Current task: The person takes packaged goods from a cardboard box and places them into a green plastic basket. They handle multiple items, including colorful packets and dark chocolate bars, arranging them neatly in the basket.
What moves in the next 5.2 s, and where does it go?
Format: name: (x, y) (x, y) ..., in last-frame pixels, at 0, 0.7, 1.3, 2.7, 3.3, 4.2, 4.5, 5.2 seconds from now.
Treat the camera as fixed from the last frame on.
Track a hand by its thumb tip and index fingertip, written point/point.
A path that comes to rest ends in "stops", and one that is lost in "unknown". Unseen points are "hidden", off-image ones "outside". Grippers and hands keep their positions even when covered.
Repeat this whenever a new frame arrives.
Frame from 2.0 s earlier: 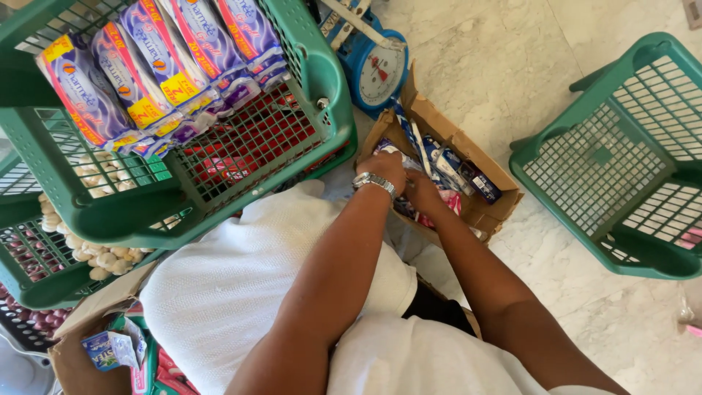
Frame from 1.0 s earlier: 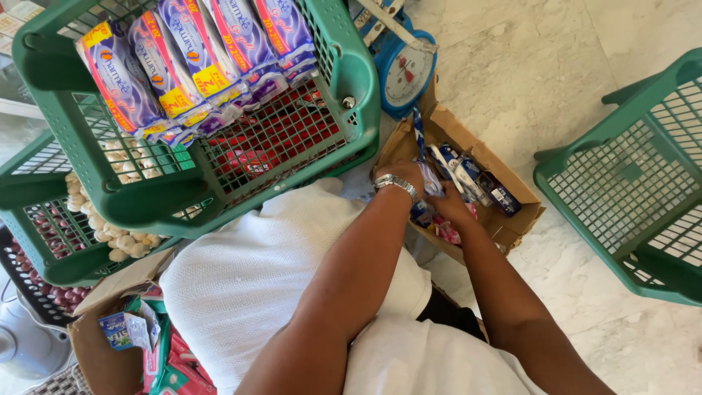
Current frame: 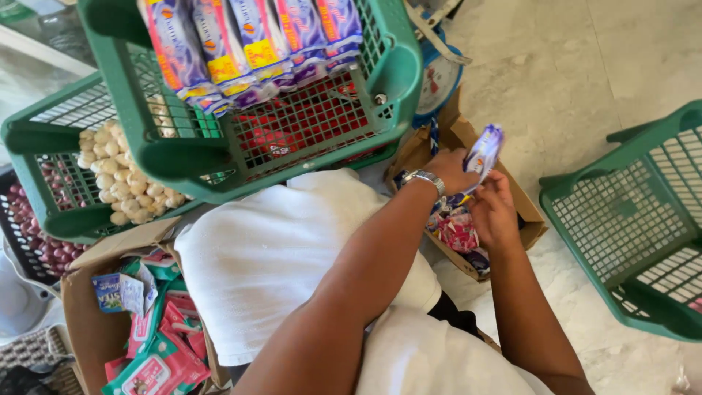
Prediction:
purple Charmee pad pack: (480, 158) (470, 127) (330, 75) (332, 86) (340, 90) stops
left hand: (476, 177)/(464, 158) (443, 151)/(442, 116) (309, 111)/(299, 82) (330, 116)/(316, 107) (336, 118)/(334, 99) (330, 124)/(318, 118) (331, 128)/(324, 129) (345, 138)/(333, 128)
right hand: (482, 187)/(489, 172) (445, 186)/(467, 153) (330, 153)/(339, 108) (325, 133)/(328, 121) (322, 139)/(335, 111) (321, 143)/(327, 121) (325, 142)/(325, 122) (336, 130)/(338, 122)

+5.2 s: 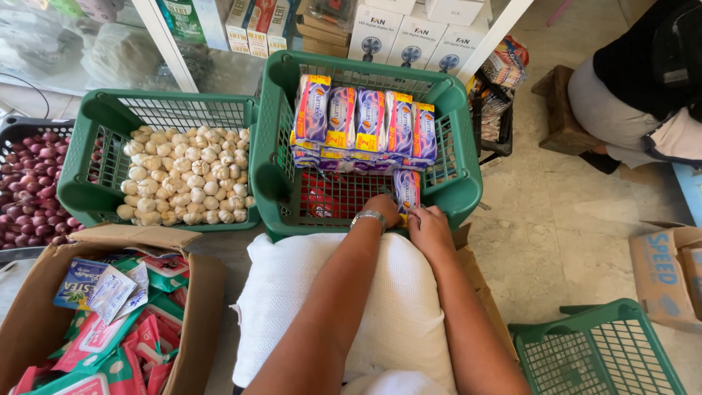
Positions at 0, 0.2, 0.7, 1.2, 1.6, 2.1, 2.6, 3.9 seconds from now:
left hand: (402, 224)/(391, 213) (404, 222)/(389, 213) (405, 220)/(394, 217) (407, 218)/(399, 214) (404, 214)/(398, 211) (434, 201)/(432, 191) (510, 290)/(505, 283) (455, 296)/(451, 288)
right hand: (411, 216)/(410, 210) (408, 218)/(409, 217) (407, 218)/(410, 218) (410, 219)/(414, 223) (412, 218)/(413, 208) (506, 267)/(504, 257) (475, 287)/(474, 281) (440, 318)/(443, 302)

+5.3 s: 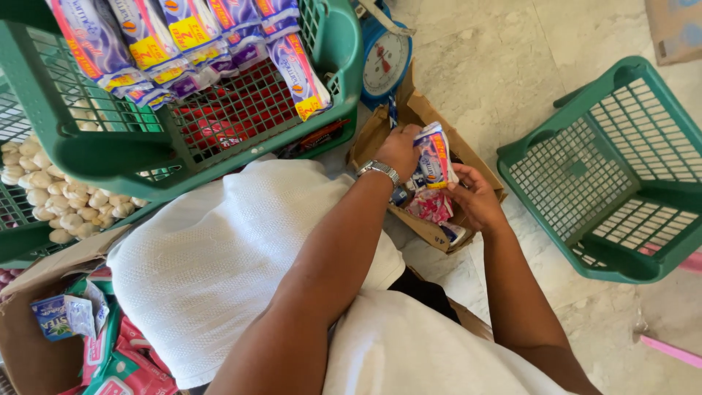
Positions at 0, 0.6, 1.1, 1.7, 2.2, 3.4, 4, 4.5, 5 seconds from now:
purple Charmee pad pack: (434, 156) (439, 139) (374, 169) (232, 110) (210, 99) (214, 105) (216, 104) (217, 104) (234, 93)
left hand: (419, 149)/(419, 130) (419, 125)/(409, 110) (351, 161)/(331, 122) (252, 127)/(223, 92) (228, 118)/(215, 103) (222, 125)/(219, 116) (239, 125)/(211, 96) (242, 134)/(209, 85) (239, 118)/(217, 96)
right hand: (451, 184)/(451, 167) (461, 180)/(463, 162) (412, 217)/(417, 202) (253, 134)/(255, 122) (233, 119)/(241, 109) (226, 138)/(229, 130) (228, 136)/(228, 128) (231, 134)/(246, 134) (256, 124)/(249, 117)

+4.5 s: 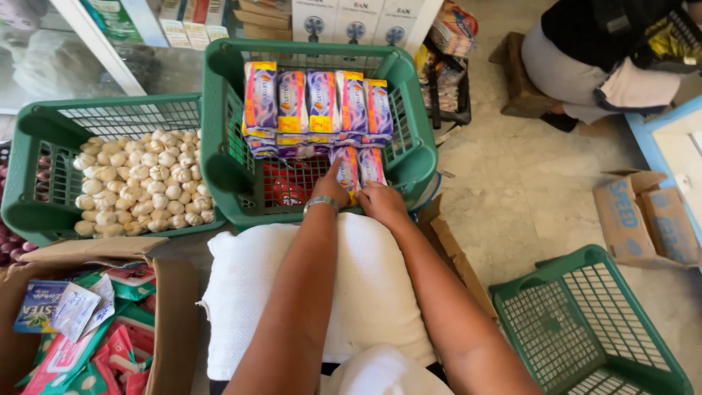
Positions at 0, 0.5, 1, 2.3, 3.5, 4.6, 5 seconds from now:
dark maroon Sisters pack: (499, 302) (499, 302) (499, 302) (499, 302) (449, 293) (462, 279) (465, 277)
left hand: (348, 197)/(337, 159) (347, 186)/(337, 167) (368, 172)/(366, 157) (421, 295)/(419, 279) (408, 281)/(406, 278) (413, 287)/(416, 274) (421, 282)/(421, 273)
right hand: (356, 195)/(362, 198) (396, 193)/(389, 188) (471, 285)/(469, 278) (407, 307)/(404, 308) (432, 300)/(445, 287) (460, 280)/(454, 274) (470, 280)/(468, 261)

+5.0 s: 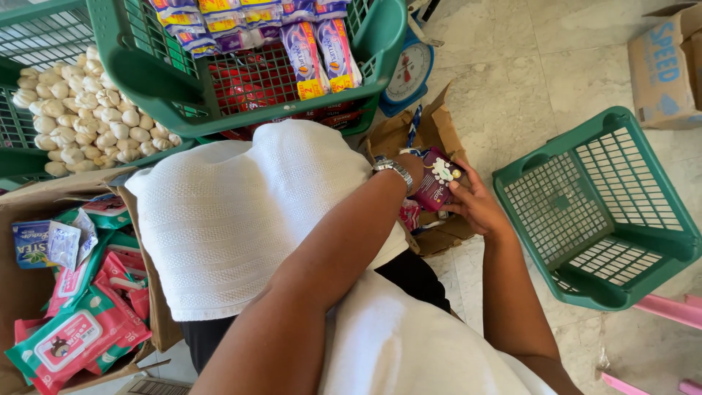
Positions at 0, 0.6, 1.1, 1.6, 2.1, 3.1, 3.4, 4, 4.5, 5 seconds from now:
dark maroon Sisters pack: (437, 181) (453, 172) (452, 164) (452, 160) (462, 153) (256, 72) (221, 70) (234, 72) (219, 83) (209, 79)
left hand: (405, 190)/(406, 180) (447, 172)/(439, 149) (447, 147)/(428, 138) (439, 149)/(434, 138) (449, 142)/(440, 135) (256, 75)/(238, 48) (232, 73)/(218, 67) (228, 66)/(229, 78) (226, 95)/(224, 97) (207, 92)/(194, 86)
right hand: (453, 183)/(454, 161) (479, 168)/(456, 173) (472, 174)/(455, 184) (480, 171)/(475, 169) (484, 170)/(486, 162) (289, 102)/(295, 69) (240, 87)/(240, 74) (250, 81)/(247, 74) (241, 91)/(238, 83) (241, 95)/(231, 80)

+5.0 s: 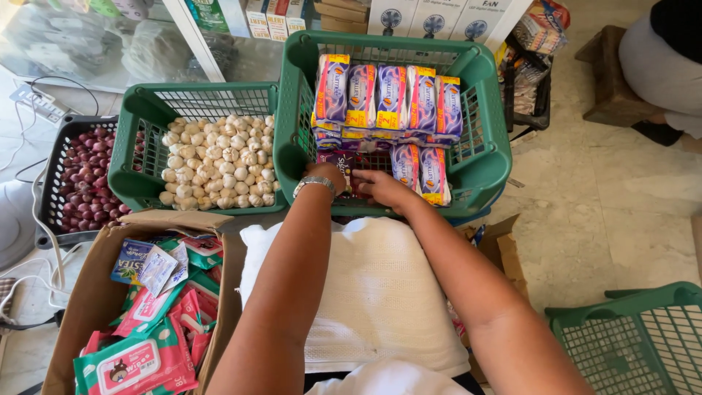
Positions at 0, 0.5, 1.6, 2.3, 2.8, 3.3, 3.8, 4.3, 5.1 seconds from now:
dark maroon Sisters pack: (338, 171) (331, 175) (312, 174) stops
blue and white Sisters pack: hidden hidden hidden (462, 332) (471, 323) (491, 314) (501, 287) (496, 280) (353, 189)
left hand: (331, 179)/(319, 171) (327, 180)/(309, 166) (518, 291)/(529, 288) (429, 322)/(438, 316) (454, 324)/(464, 317) (493, 296)/(500, 297) (505, 261)/(510, 256) (500, 253)/(506, 249) (345, 151)/(343, 145)
right hand: (358, 188)/(351, 173) (391, 174)/(385, 160) (481, 354)/(475, 326) (479, 327)/(478, 318) (484, 321)/(481, 311) (504, 312)/(500, 303) (502, 315)/(498, 303) (496, 310)/(497, 297) (372, 214)/(370, 200)

